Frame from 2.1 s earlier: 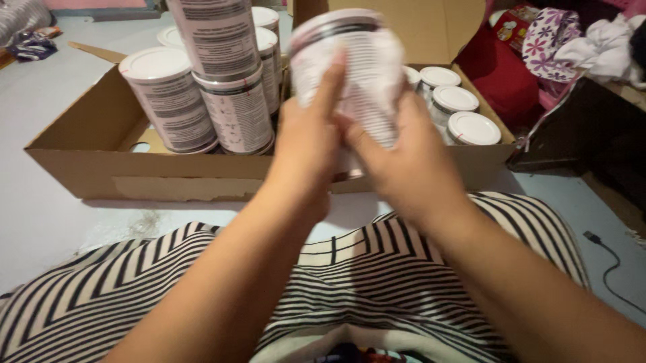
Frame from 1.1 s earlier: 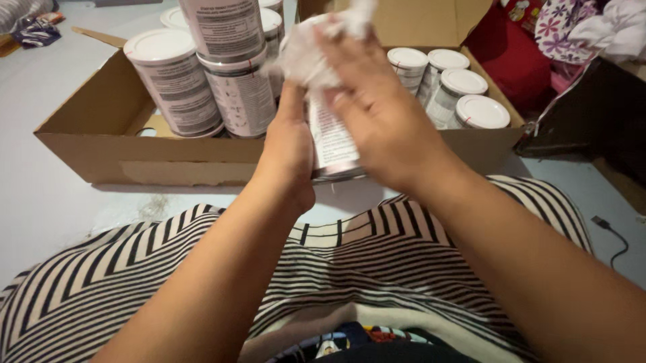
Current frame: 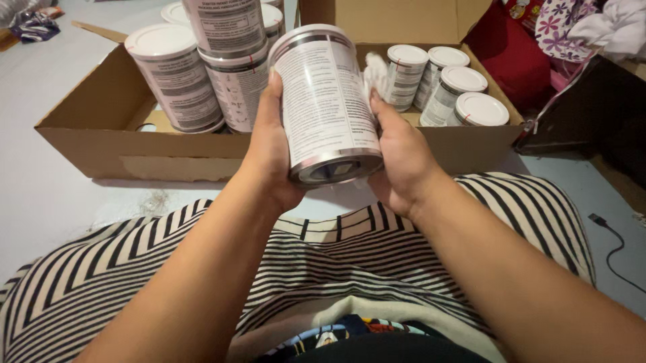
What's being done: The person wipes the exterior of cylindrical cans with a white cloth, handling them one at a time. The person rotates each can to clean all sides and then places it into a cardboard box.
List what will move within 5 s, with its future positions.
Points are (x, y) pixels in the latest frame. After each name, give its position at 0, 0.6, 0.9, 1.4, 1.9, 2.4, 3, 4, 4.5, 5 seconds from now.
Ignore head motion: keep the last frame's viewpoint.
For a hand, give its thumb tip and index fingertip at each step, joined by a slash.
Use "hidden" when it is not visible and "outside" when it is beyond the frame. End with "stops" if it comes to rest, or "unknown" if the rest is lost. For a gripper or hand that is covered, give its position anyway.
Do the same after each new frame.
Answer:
white-lidded formula can: (325, 105) (317, 93) (340, 95) (345, 82) (328, 75) (327, 78) (366, 97) (319, 76) (331, 78) (324, 83)
crumpled white cloth: (376, 81) (350, 94) (392, 105) (394, 85) (363, 16) (323, 40) (414, 85) (370, 55) (380, 23) (309, 78)
left hand: (272, 78)/(329, 87) (275, 66)/(316, 68) (288, 67)/(339, 78) (331, 49)/(328, 89) (269, 44)/(334, 47) (274, 47)/(331, 44) (324, 54)/(313, 82) (255, 44)/(324, 50) (262, 42)/(333, 49) (277, 62)/(309, 55)
right hand: (370, 92)/(334, 95) (349, 144)/(336, 98) (395, 116)/(350, 112) (385, 107)/(370, 83) (366, 59)/(347, 29) (330, 92)/outside (413, 90)/(362, 91) (358, 105)/(341, 58) (378, 57)/(341, 54) (328, 116)/(314, 38)

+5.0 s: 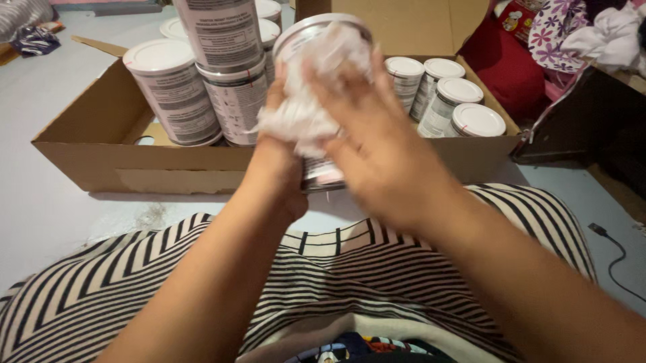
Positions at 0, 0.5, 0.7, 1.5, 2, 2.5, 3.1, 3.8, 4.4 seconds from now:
white-lidded formula can: (325, 99) (333, 98) (327, 113) (323, 104) (317, 111) (320, 100) (325, 103) (302, 114) (301, 120)
crumpled white cloth: (311, 96) (393, 56) (379, 73) (365, 67) (300, 109) (357, 45) (371, 185) (319, 88) (330, 109)
left hand: (279, 80)/(310, 72) (266, 67)/(335, 63) (268, 86)/(326, 91) (270, 67)/(331, 71) (266, 74)/(332, 71) (263, 62)/(334, 68) (254, 71)/(323, 70) (277, 107)/(332, 79) (260, 112)/(323, 84)
right hand: (329, 133)/(316, 58) (386, 88)/(341, 89) (379, 104)/(343, 106) (373, 97)/(374, 22) (333, 125)/(302, 74) (358, 85)/(338, 49) (380, 82)/(333, 85) (318, 150)/(322, 74) (317, 188)/(306, 117)

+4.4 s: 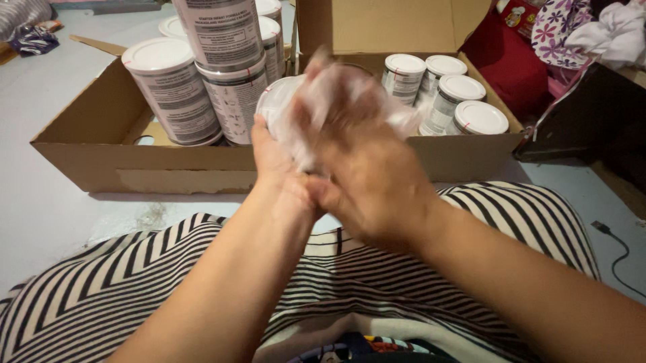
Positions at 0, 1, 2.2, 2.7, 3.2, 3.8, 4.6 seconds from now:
white-lidded formula can: (298, 113) (298, 125) (313, 81) (200, 34) (144, 10) (149, 24) (137, 23)
white-lidded formula can: (477, 122) (477, 122) (477, 122) (477, 122) (477, 122) (477, 122) (463, 115)
crumpled white cloth: (328, 101) (349, 126) (350, 196) (378, 186) (382, 184) (417, 138) (474, 100)
left hand: (256, 105)/(321, 76) (258, 117)/(327, 92) (280, 69)/(271, 52) unknown
right hand: (315, 182)/(303, 109) (336, 184)/(336, 101) (349, 156)/(322, 160) (390, 164)/(361, 172) (396, 163)/(365, 172) (435, 114)/(399, 128) (462, 129)/(480, 89)

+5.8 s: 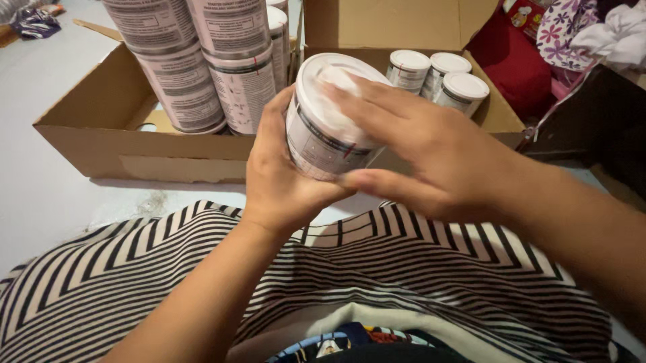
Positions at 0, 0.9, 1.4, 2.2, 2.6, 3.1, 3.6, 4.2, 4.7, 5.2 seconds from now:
white-lidded formula can: (336, 121) (350, 124) (340, 140) (341, 138) (334, 135) (344, 109) (345, 133) (335, 112) (338, 115) (370, 146)
crumpled white cloth: (341, 96) (406, 43) (444, 76) (375, 96) (322, 99) (398, 98) (390, 106) (369, 66) (362, 58) (331, 92)
left hand: (371, 172)/(299, 82) (375, 179)/(310, 93) (346, 138)/(316, 107) (279, 106)/(348, 106) (276, 106)/(351, 103) (264, 87)/(352, 84) (318, 92)/(341, 111) (275, 86)/(339, 88) (282, 83)/(354, 90) (330, 105)/(338, 137)
right hand: (367, 186)/(343, 91) (421, 40)/(399, 28) (473, 49)/(440, 47) (379, 103)/(345, 122) (327, 147)/(311, 86) (401, 86)/(341, 102) (373, 123)/(366, 96) (365, 87)/(363, 54) (340, 109)/(343, 18) (409, 110)/(367, 121)

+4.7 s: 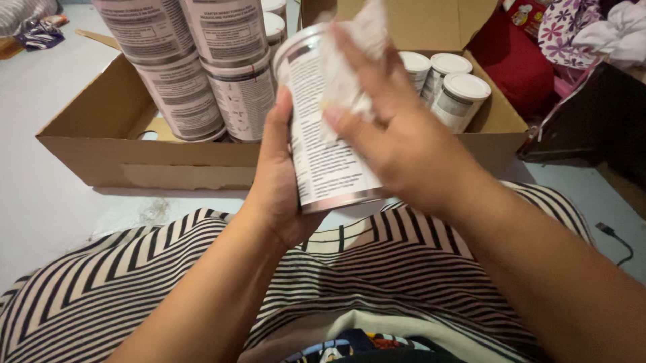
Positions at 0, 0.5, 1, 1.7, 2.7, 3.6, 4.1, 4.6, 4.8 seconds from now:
white-lidded formula can: (331, 121) (365, 150) (313, 132) (308, 142) (326, 128) (342, 136) (334, 128) (328, 123) (337, 120)
crumpled white cloth: (353, 66) (325, 99) (305, 121) (353, 123) (351, 80) (379, 122) (351, 94) (343, 101) (360, 63)
left hand: (277, 90)/(348, 95) (325, 110)/(335, 141) (281, 100)/(324, 102) (272, 103)/(326, 108) (275, 91)/(333, 91) (332, 98)/(341, 127) (279, 98)/(338, 99) (293, 91)/(346, 96) (283, 88)/(347, 94)
right hand: (332, 116)/(334, 27) (403, 115)/(363, 125) (310, 166)/(286, 126) (339, 162)/(343, 114) (336, 124)/(344, 55) (363, 136)/(368, 100) (363, 88)/(339, 63) (336, 124)/(341, 58) (370, 75)/(355, 53)

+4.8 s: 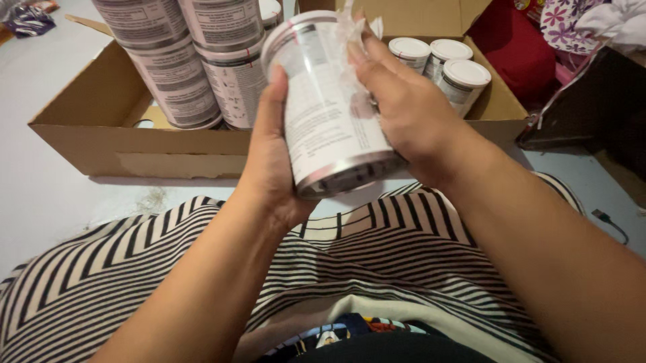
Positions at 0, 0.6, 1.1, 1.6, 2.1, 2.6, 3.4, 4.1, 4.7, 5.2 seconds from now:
white-lidded formula can: (331, 106) (286, 128) (297, 129) (297, 114) (298, 130) (298, 118) (304, 123) (321, 117) (399, 124) (396, 135)
crumpled white cloth: (355, 45) (403, 107) (360, 76) (316, 142) (310, 133) (315, 119) (339, 86) (413, 86) (369, 203) (366, 210)
left hand: (274, 72)/(342, 79) (234, 123)/(295, 92) (246, 125)/(309, 91) (252, 113)/(317, 83) (264, 115)/(322, 80) (244, 105)/(311, 85) (259, 105)/(343, 88) (275, 89)/(320, 94) (421, 107)/(335, 64) (426, 112)/(340, 82)
right hand: (365, 57)/(350, 34) (431, 86)/(389, 61) (365, 96)/(345, 37) (326, 182)/(297, 124) (318, 169)/(288, 129) (306, 201)/(278, 143) (321, 167)/(334, 67) (403, 110)/(380, 81) (427, 137)/(392, 121) (431, 143)/(390, 127)

